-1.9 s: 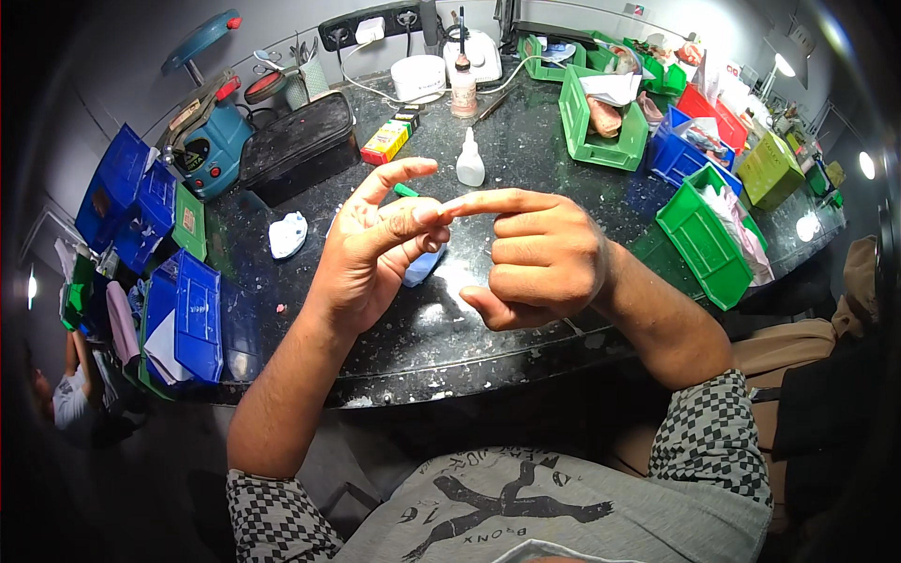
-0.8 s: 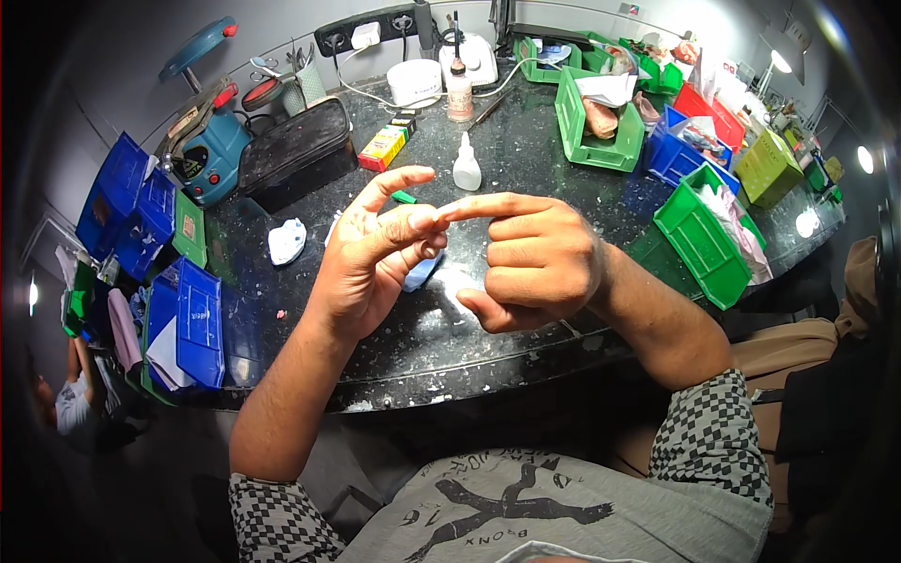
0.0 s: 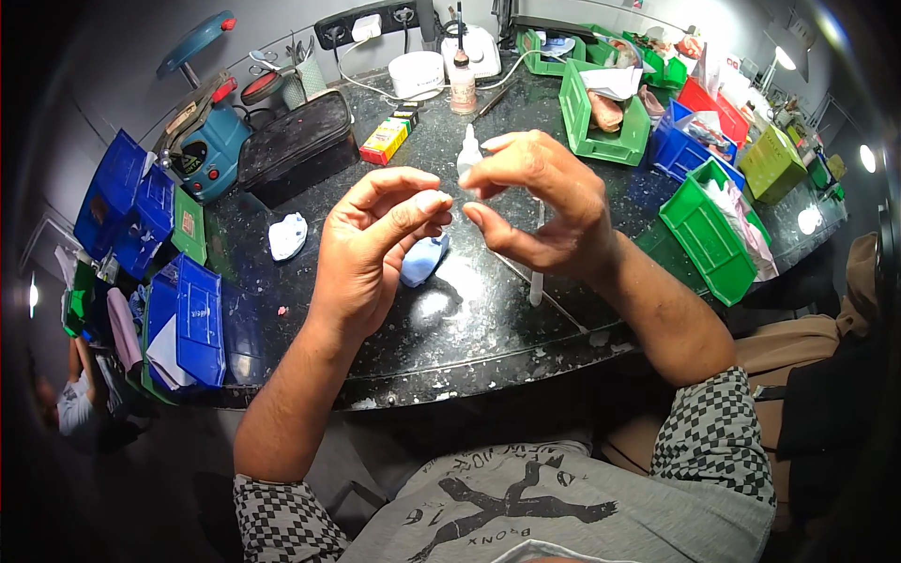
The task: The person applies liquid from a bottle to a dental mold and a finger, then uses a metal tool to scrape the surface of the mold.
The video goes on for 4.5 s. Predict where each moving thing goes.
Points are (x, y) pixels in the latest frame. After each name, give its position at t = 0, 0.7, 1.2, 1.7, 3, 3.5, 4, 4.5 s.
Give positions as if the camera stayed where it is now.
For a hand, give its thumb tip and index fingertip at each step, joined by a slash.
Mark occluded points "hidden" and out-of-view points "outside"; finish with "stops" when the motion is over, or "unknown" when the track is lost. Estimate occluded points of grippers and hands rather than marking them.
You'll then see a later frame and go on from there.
left hand: (424, 201)/(426, 181) (427, 205)/(416, 167) (427, 206)/(417, 166) (411, 195)/(405, 165) (355, 109)/(355, 90) (369, 137)/(372, 170) (373, 128)/(375, 157) (357, 122)/(359, 125)
right hand: (471, 210)/(478, 190) (463, 213)/(458, 193) (458, 217)/(455, 201) (456, 207)/(454, 184) (476, 170)/(477, 165) (475, 175)/(482, 169) (496, 155)/(479, 140) (518, 146)/(510, 151)

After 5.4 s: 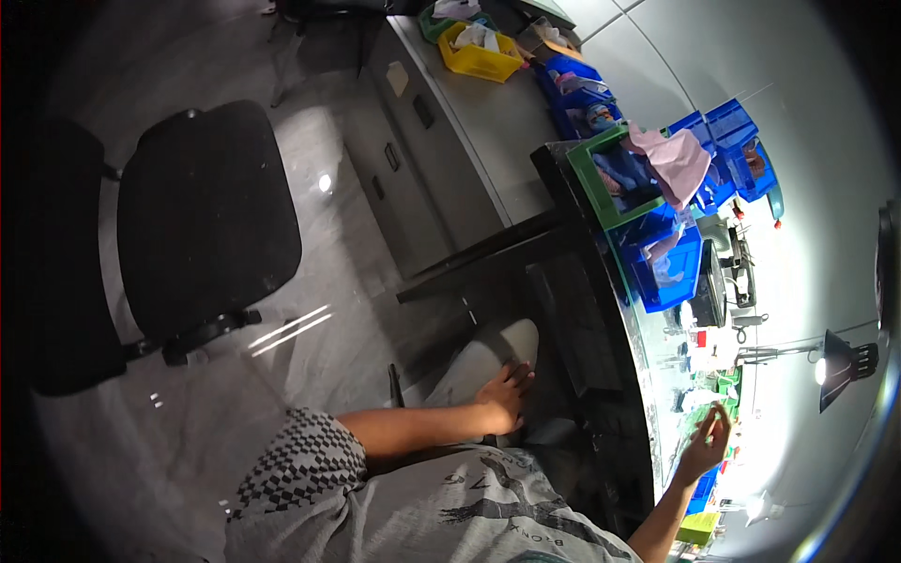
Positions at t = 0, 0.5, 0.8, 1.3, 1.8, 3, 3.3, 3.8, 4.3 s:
left hand: (519, 422)/(525, 391) (508, 406)/(520, 380) (503, 373)/(502, 358) (493, 410)/(484, 401) (481, 432)/(475, 420) (491, 415)/(482, 408) (489, 420)/(480, 412) (509, 435)/(513, 427) (482, 403)/(488, 361)
right hand: (709, 414)/(719, 404) (500, 416)/(509, 383) (483, 411)/(511, 375) (508, 441)/(507, 417) (524, 462)/(513, 455) (687, 476)/(685, 479) (681, 477)/(680, 480) (691, 495)/(696, 489) (627, 452)/(628, 451)

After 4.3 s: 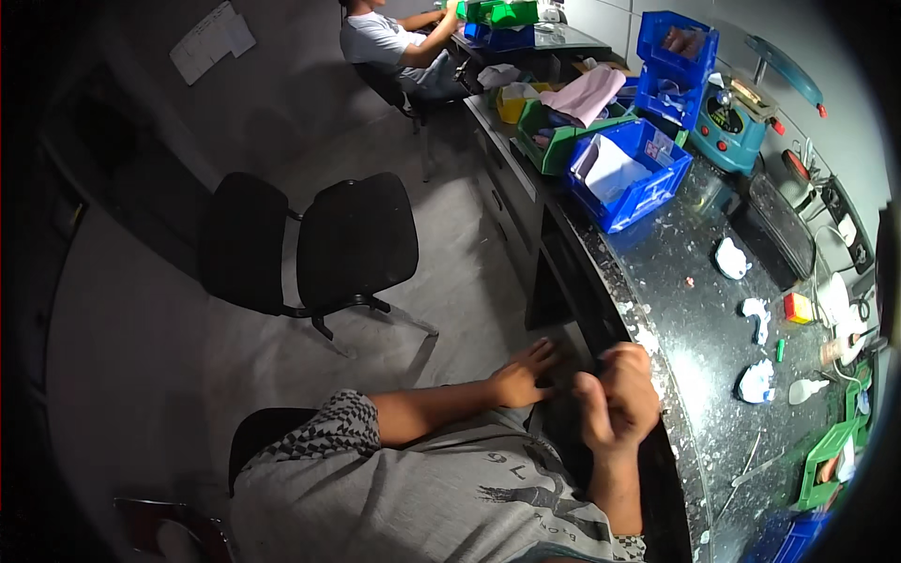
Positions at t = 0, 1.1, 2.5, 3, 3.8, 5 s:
left hand: (555, 394)/(565, 353) (529, 388)/(533, 336) (554, 455)/(555, 446) (513, 442)/(599, 416) (765, 343)/(804, 300) (722, 273)/(750, 256)
right hand: (577, 373)/(583, 376) (625, 281)/(615, 259) (827, 469)/(828, 461) (789, 416)/(795, 408) (831, 422)/(828, 414) (777, 451)/(785, 433)

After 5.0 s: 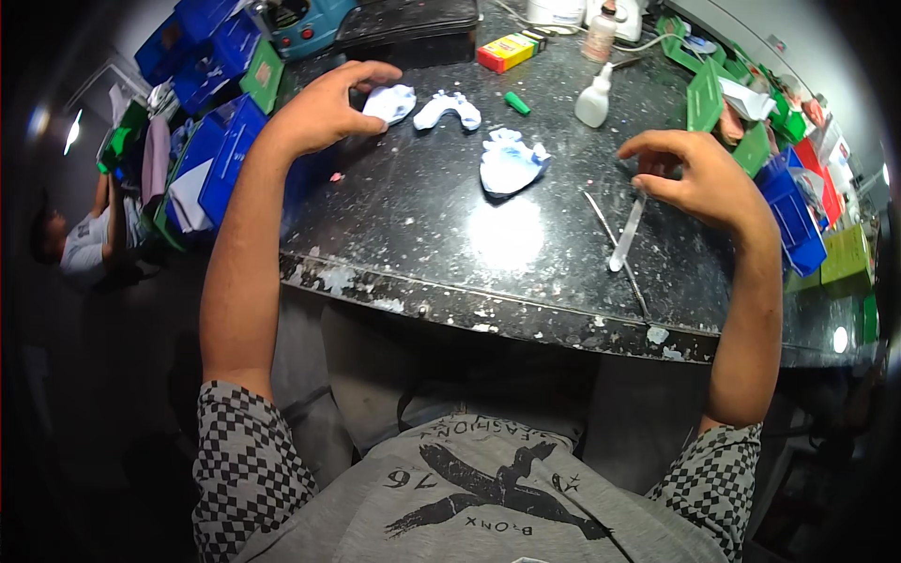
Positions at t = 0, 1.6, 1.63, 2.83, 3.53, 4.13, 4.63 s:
large blue dental cast: (511, 163) (511, 163) (511, 163) (511, 163) (551, 152) (567, 206) (579, 213)
flat-handled metal scalpel: (628, 229) (628, 229) (628, 229) (628, 229) (650, 205) (720, 121) (738, 124)
left hand: (380, 126)/(395, 79) (418, 6)/(403, 21) outside/(411, 12) (474, 29)/(474, 27) (519, 149)/(545, 115) (566, 206)/(563, 179) (387, 56)/(410, 43)
right hand: (640, 179)/(628, 154) (643, 162)/(651, 155) (645, 166)/(651, 157) (653, 226)/(637, 201) (662, 224)/(652, 207) (738, 109)/(728, 98) (756, 114)/(732, 82)

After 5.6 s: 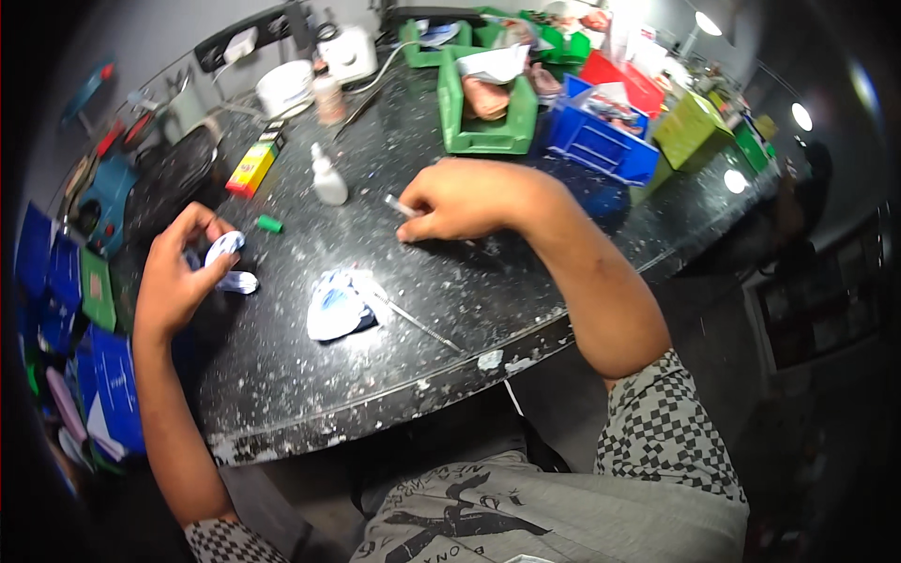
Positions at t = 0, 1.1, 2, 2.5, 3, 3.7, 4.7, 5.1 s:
horseshoe-shaped blue dental mold: (225, 258) (229, 279) (698, 173) (782, 240) (773, 189) (762, 143) (866, 182) hidden
metal scraping knife: hidden hidden hidden hidden hidden hidden (750, 94) (763, 291)
left hand: (223, 264)/(209, 245) (198, 276)/(235, 260) (664, 175)/(656, 172) (769, 223)/(758, 231) (756, 171)/(763, 185) (749, 134)/(743, 136) (872, 201)/(862, 158) unknown
right hand: (402, 237)/(436, 226) (506, 353)/(523, 367) (735, 266)/(727, 275) (748, 236)/(748, 234) (779, 306)/(775, 303) (686, 67)/(687, 63) (752, 81)/(739, 77) (768, 277)/(755, 287)

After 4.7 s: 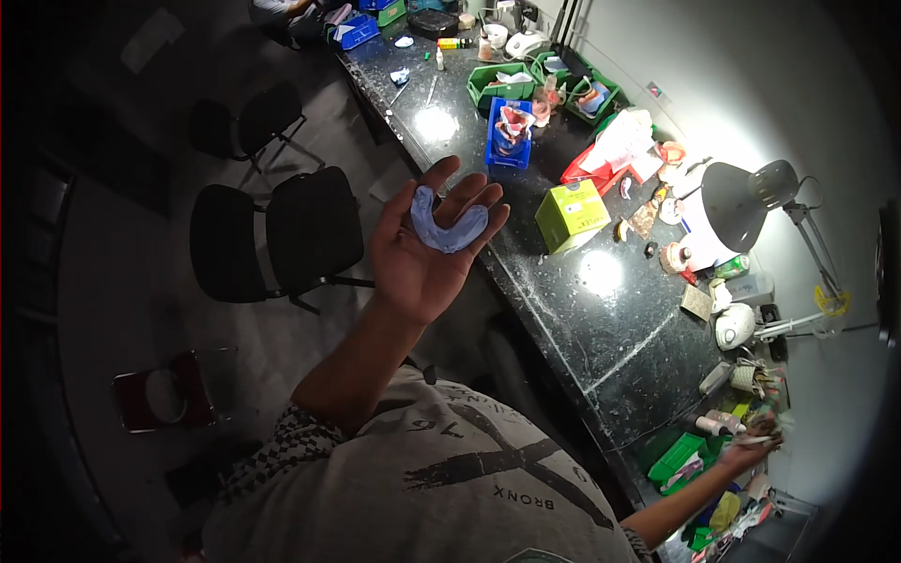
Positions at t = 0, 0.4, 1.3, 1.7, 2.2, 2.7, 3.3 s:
horseshoe-shaped blue dental mold: (446, 234) (204, 292) (211, 498) (181, 499) (144, 492) (132, 504) (129, 509)
metal scraping knife: (757, 441) (440, 325) (186, 457) (167, 486) (135, 486) (128, 499) (126, 507)
left hand: (399, 188)/(449, 163) (178, 279)/(194, 255) (199, 509)/(196, 497) (175, 508)/(167, 487) (143, 503)/(133, 486) (132, 510)/(125, 501) (130, 515)/(123, 505)
right hand: (776, 435)/(774, 418) (450, 321)/(440, 303) (187, 462)/(191, 454) (169, 489)/(166, 481) (137, 483)/(132, 482) (129, 495)/(126, 495) (125, 500)/(122, 502)

